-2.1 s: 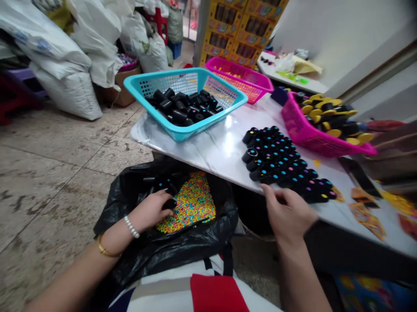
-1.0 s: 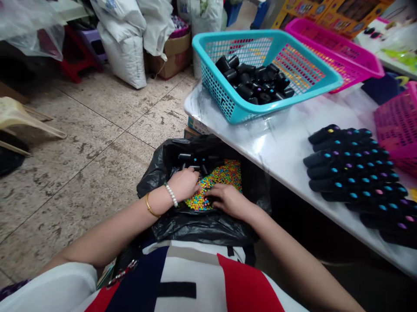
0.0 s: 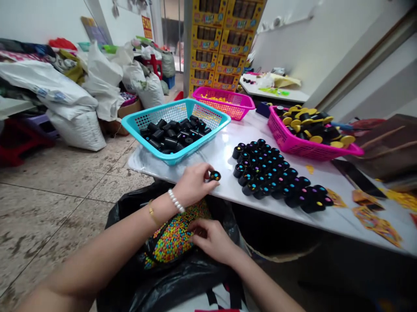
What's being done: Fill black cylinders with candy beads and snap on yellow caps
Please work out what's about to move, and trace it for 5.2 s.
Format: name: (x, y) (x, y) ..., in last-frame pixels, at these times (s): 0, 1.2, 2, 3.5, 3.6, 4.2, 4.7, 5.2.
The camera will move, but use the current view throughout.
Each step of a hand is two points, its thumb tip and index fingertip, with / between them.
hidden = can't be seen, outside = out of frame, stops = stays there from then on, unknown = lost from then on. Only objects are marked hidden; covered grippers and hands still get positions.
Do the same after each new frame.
black cylinder with orange-rimmed top: (214, 176) (241, 171) stops
black cylinder with blue dot: hidden hidden (182, 236) (177, 221) (176, 223) (179, 229) (181, 235) (211, 171)
left hand: (216, 182)/(214, 174) (158, 224)/(155, 217) (168, 221)/(165, 214) (178, 227)/(177, 208) (176, 231)/(175, 205) (162, 228)/(163, 210) (175, 243)/(177, 227) (215, 179)/(213, 171)
right hand: (192, 238)/(189, 233) (173, 218)/(170, 206) (184, 238)/(174, 230) (181, 228)/(173, 216) (177, 231)/(169, 219) (182, 245)/(174, 244) (183, 245)/(181, 229) (197, 236)/(196, 226)

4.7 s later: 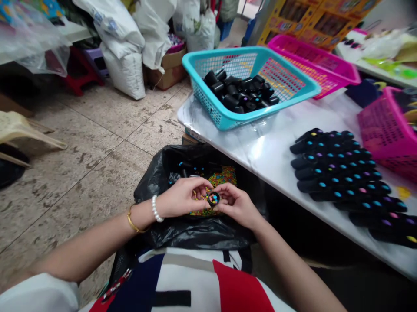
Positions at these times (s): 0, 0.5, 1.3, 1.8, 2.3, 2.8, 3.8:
black cylinder with blue dot: (213, 199) (267, 150) (292, 150) stops
black cylinder with blue dot: hidden hidden hidden hidden (223, 196) (258, 179) (232, 195)
left hand: (209, 204)/(213, 191) (272, 160)/(272, 150) (187, 169)/(192, 166) (189, 180)/(190, 177) (217, 202)/(225, 190) (248, 185)/(265, 174) (232, 204)/(236, 192)
right hand: (215, 208)/(215, 195) (232, 206)/(233, 198) (199, 180)/(196, 176) (200, 207)/(194, 210) (223, 205)/(222, 190) (246, 206)/(248, 183) (234, 204)/(239, 193)

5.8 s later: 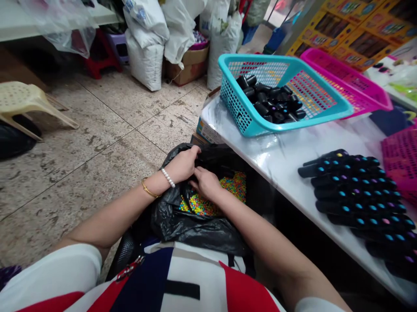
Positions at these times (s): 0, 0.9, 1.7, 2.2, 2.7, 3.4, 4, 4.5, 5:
black cylinder with purple dot: hidden (218, 204) (221, 203) (222, 202) (289, 157) (304, 158) stops
left hand: (192, 160)/(199, 154) (206, 179)/(212, 175) (210, 191)/(215, 186) (222, 208)/(231, 197) (295, 165)/(296, 154) (197, 164)/(200, 161) (196, 167)/(195, 161) (197, 168)/(199, 163) (200, 179)/(202, 174)
right hand: (190, 182)/(188, 173) (219, 209)/(213, 198) (209, 211)/(202, 211) (225, 211)/(222, 196) (247, 213)/(247, 205) (206, 189)/(202, 188) (231, 204)/(214, 199) (223, 213)/(216, 203) (229, 208)/(220, 192)

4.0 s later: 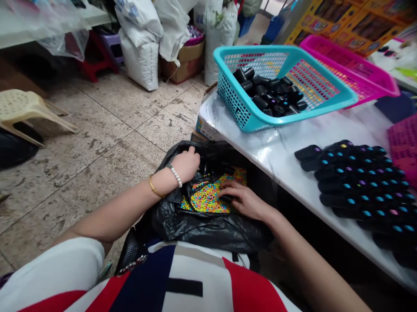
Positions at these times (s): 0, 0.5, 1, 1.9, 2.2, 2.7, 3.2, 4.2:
black cylinder with blue dot: hidden hidden (227, 203) (234, 207) (233, 202) (278, 162) (286, 149) (292, 149)
left hand: (198, 166)/(196, 159) (199, 167)/(200, 161) (202, 178)/(204, 172) (205, 207)/(212, 201) (236, 211)/(241, 196) (292, 170)/(285, 158) (294, 157)/(295, 149) (293, 159)/(293, 145)
right hand: (235, 202)/(217, 197) (227, 211)/(219, 201) (233, 205)/(223, 190) (238, 214)/(231, 201) (239, 212)/(240, 200) (212, 205)/(213, 198) (228, 197)/(222, 188) (248, 200)/(254, 192)

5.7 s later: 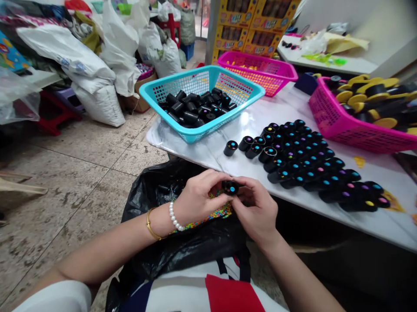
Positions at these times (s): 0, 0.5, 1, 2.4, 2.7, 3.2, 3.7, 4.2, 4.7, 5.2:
black cylinder with blue dot: (230, 187) (207, 192) (202, 203) (242, 160) stops
black cylinder with blue dot: hidden hidden hidden hidden hidden hidden hidden (207, 197) (214, 152) (224, 146)
left hand: (227, 196)/(233, 183) (210, 198)/(210, 188) (206, 207)/(207, 202) (173, 181)/(176, 180) (180, 196)/(178, 186) (180, 197)/(177, 191) (181, 200)/(182, 192) (204, 203)/(207, 189) (217, 158)/(214, 150) (223, 151)/(222, 141)
right hand: (232, 196)/(234, 182) (224, 202)/(218, 203) (209, 202)/(204, 202) (203, 203)/(199, 202) (184, 187)/(182, 187) (201, 200)/(199, 197) (210, 179)/(211, 174) (208, 203)/(211, 193) (208, 189)/(205, 187) (206, 170)/(202, 161)

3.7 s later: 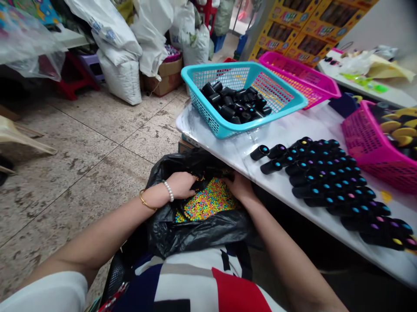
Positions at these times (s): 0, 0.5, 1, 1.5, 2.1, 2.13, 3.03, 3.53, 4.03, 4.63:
black cylinder with blue dot: hidden (226, 194) (247, 151) (255, 147) stops
black cylinder with blue dot: hidden hidden hidden hidden hidden hidden hidden (233, 186) (229, 178) (267, 194)
left hand: (193, 191)/(194, 183) (223, 199)/(228, 187) (249, 158)/(247, 149) (253, 152)/(253, 142) (252, 154)/(254, 139) (251, 154)/(253, 138) (250, 153)/(252, 140) (250, 154)/(253, 142) (251, 153)/(253, 141) (252, 157)/(255, 143)
right hand: (225, 177)/(225, 173) (225, 200)/(230, 191) (224, 186)/(220, 184) (223, 167)/(219, 158) (236, 199)/(228, 189) (238, 199)/(228, 189) unknown

